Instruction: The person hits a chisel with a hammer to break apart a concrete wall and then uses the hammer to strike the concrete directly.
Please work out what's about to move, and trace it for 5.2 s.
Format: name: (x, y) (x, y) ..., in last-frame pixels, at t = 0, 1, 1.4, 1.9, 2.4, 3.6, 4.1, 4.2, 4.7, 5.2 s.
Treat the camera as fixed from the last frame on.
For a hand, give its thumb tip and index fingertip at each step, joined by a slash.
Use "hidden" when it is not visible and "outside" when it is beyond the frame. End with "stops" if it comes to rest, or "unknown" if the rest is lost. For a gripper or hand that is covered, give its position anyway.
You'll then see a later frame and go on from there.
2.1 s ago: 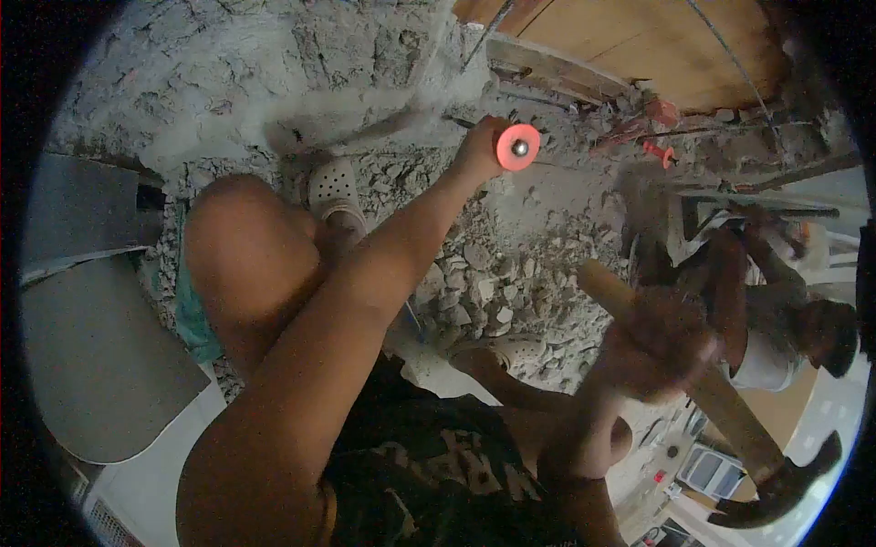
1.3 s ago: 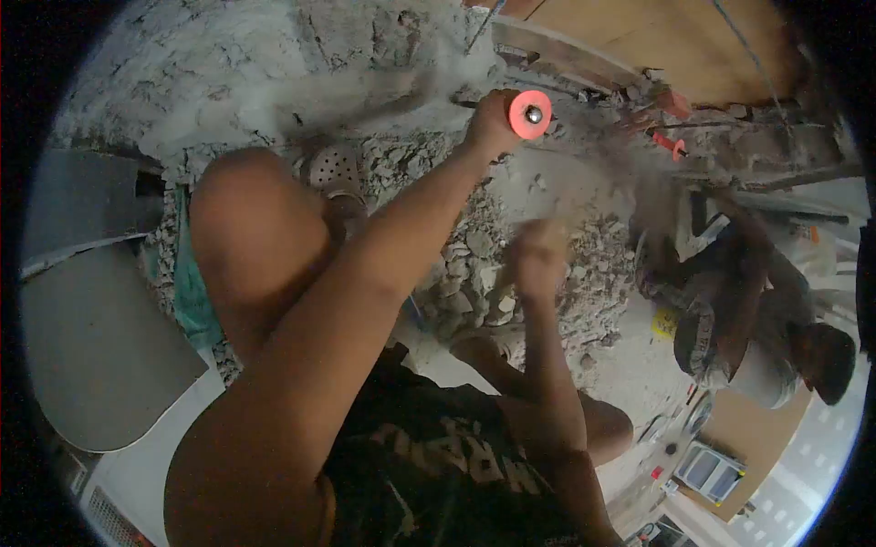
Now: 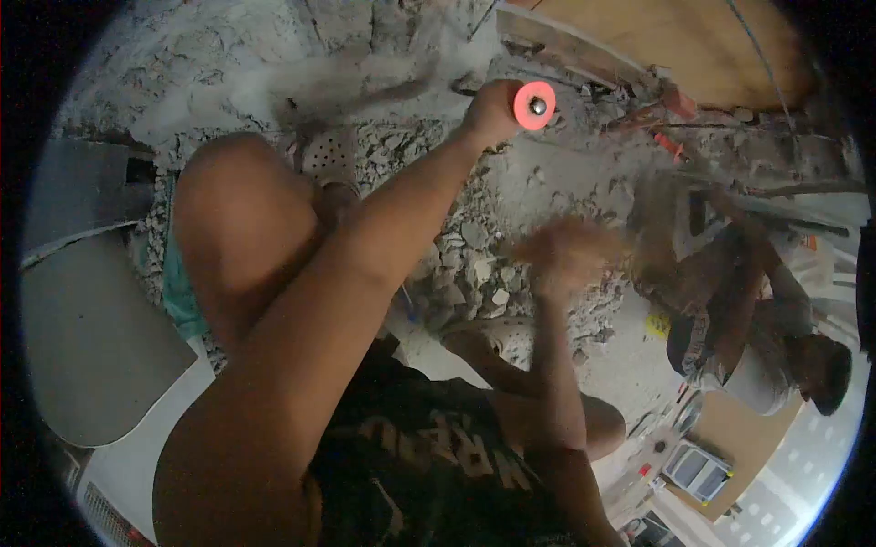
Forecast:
claw hammer with wooden handle: (616, 249) (747, 310) (554, 194) (771, 423) (788, 360) (602, 206) (551, 183) (575, 202) (724, 342) (821, 423)
right hand: (542, 225)/(534, 229) (673, 263)/(673, 261) (515, 216)/(513, 222) (596, 253)/(586, 262) (612, 253)/(605, 264) (553, 229)/(554, 237) (553, 226)/(550, 236) (535, 229)/(537, 239) (603, 241)/(597, 250) (807, 307)/(797, 308)

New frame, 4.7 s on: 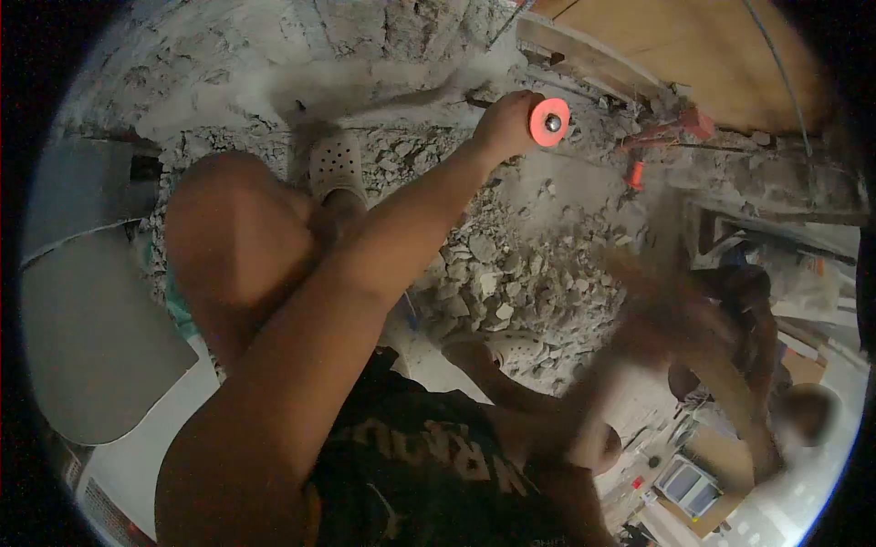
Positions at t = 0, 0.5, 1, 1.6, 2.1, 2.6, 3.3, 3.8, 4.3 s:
claw hammer with wooden handle: (723, 387) (803, 479) (666, 273) (585, 223) (748, 420) (798, 410) (701, 305) (561, 218) (796, 493)
left hand: (549, 125)/(545, 105) (551, 122)/(547, 100) (548, 120)/(542, 101) (548, 131)/(541, 111) (550, 122)/(541, 101) (549, 122)/(541, 99) (541, 121)/(535, 100) (534, 124)/(542, 108) (518, 136)/(526, 92)
right hand: (612, 275)/(606, 283) (808, 364)/(798, 362) (609, 272)/(612, 269) (548, 253)/(554, 257) (692, 309)/(688, 311) (757, 324)/(769, 338) (641, 316)/(645, 305) (525, 249)/(525, 257) (761, 311)/(740, 303)

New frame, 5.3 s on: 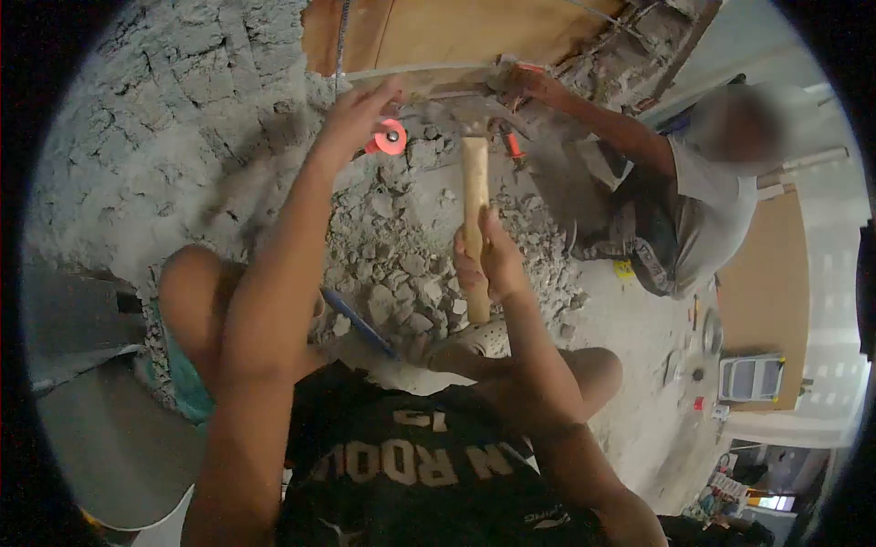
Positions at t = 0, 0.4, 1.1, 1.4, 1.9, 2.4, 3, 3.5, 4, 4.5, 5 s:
claw hammer with wooden handle: (475, 191) (449, 200) (417, 198) (467, 183) (423, 197) (672, 164) (433, 210) (681, 164) (438, 228) (535, 206) (540, 216)
chisel with orange hand guard: (382, 139) (382, 139) (382, 139) (382, 139) (382, 139) (382, 139) (382, 139) (382, 139) (382, 139) (387, 146) (417, 236)
left hand: (392, 77)/(399, 85) (462, 84)/(423, 95) (308, 54)/(307, 63) (289, 73)/(290, 68) (310, 69)/(299, 75) (318, 101)/(307, 99) (316, 104)/(310, 97) (330, 100)/(320, 84) (333, 132)/(326, 116) (401, 145)/(397, 135) (429, 249)/(421, 243)
right hand: (492, 206)/(465, 243) (475, 218)/(440, 273) (402, 221)/(411, 232) (449, 221)/(450, 219) (403, 217)/(415, 221) (617, 139)/(616, 148) (434, 239)/(439, 242) (518, 146)/(530, 148) (428, 254)/(433, 259) (518, 243)/(527, 257) (526, 250)/(529, 258)

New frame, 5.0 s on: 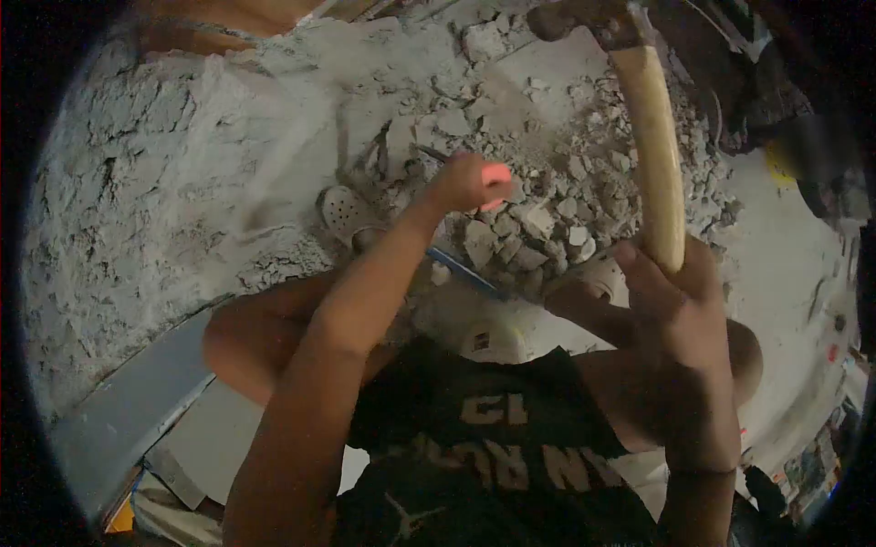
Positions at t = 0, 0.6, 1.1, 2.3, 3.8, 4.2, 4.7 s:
claw hammer with wooden handle: (657, 157) (635, 150) (660, 147) (659, 121) (628, 208) (599, 206) (558, 149)
chisel with orange hand guard: (482, 175) (443, 151) (477, 129) (496, 133) (430, 135) (258, 27) (276, 32)
left hand: (506, 187)/(495, 179) (442, 139)/(464, 138) (499, 130)/(493, 120) (521, 137)/(507, 136) (451, 127)/(444, 107) (296, 10)/(293, 0) (306, 18)/(295, 1)
right hand: (628, 244)/(638, 251) (617, 240)/(622, 242) (632, 240)/(647, 235) (634, 214)/(650, 223) (599, 296)/(619, 307) (576, 281)/(602, 295) (509, 244)/(531, 255)

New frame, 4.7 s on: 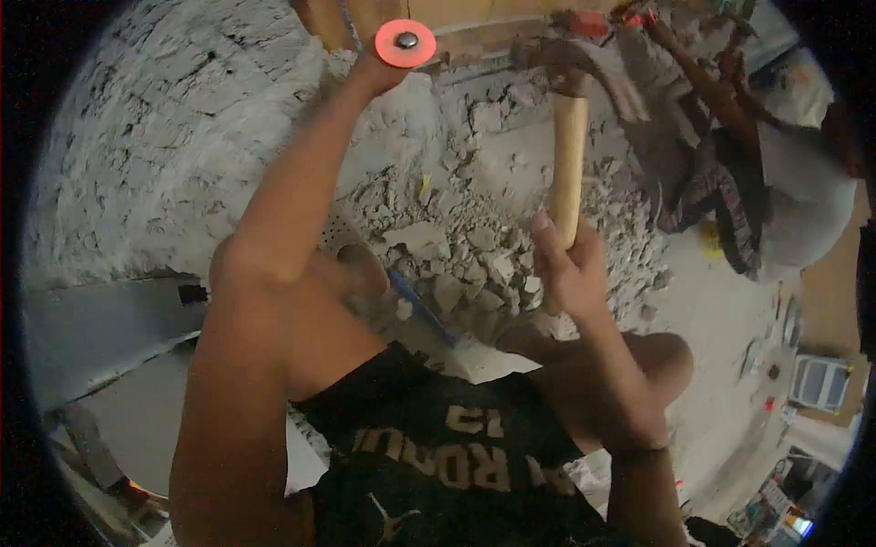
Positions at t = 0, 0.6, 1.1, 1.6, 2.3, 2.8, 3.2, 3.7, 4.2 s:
claw hammer with wooden handle: (568, 171) hidden (533, 27) (454, 104) (465, 84) (448, 99) hidden outside (471, 103)
chisel with orange hand guard: (402, 49) (380, 39) (381, 37) (379, 40) (392, 40) (382, 40) (381, 36) (384, 41) (390, 43)
left hand: (418, 51)/(416, 35) (400, 35)/(390, 18) (403, 40)/(394, 22) (407, 35)/(401, 17) (419, 48)/(412, 25) (404, 36)/(396, 20) (399, 33)/(390, 19) (401, 39)/(394, 23) (404, 33)/(394, 14)

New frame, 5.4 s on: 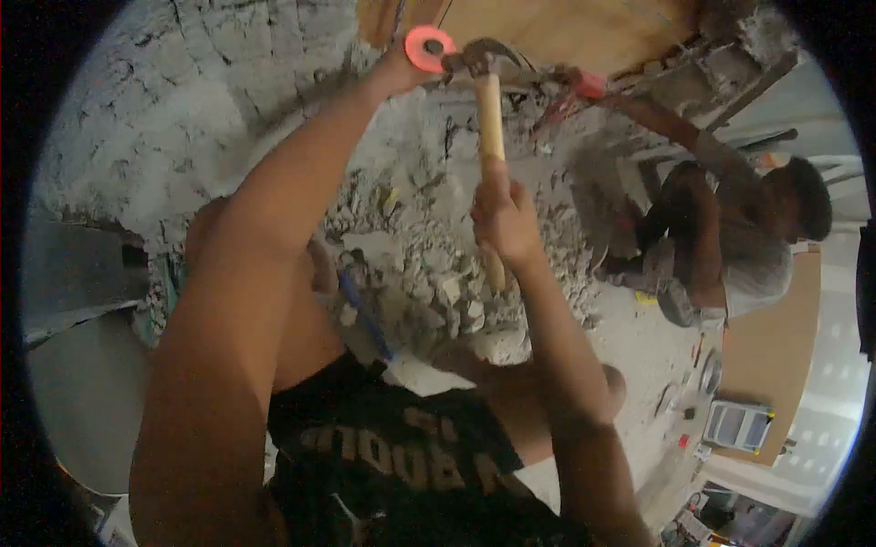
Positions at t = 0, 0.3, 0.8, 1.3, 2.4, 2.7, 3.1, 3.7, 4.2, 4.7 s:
claw hammer with wooden handle: (491, 144) (786, 158) (535, 116) (473, 141) (650, 209) (634, 246) (646, 248) (650, 261) (649, 266) (641, 261)
chisel with orange hand guard: (426, 53) (428, 53) (426, 53) (417, 56) (411, 70) (439, 66) (436, 112) (459, 205) (475, 231) (485, 176)
left hand: (444, 58)/(441, 37) (447, 57)/(441, 34) (442, 57)/(438, 35) (439, 61)/(441, 41) (427, 74)/(425, 68) (454, 69)/(454, 67) (460, 106)/(457, 104) (476, 204)/(474, 205) (496, 240)/(497, 231) (498, 185)/(505, 175)
right hand: (494, 159)/(479, 194) (778, 184)/(720, 147) (549, 141)/(516, 186) (471, 159)/(462, 192) (653, 245)/(606, 265) (642, 272)/(606, 291) (651, 282)/(617, 297) (657, 289)/(617, 300) (656, 289)/(618, 305) (647, 284)/(612, 303)

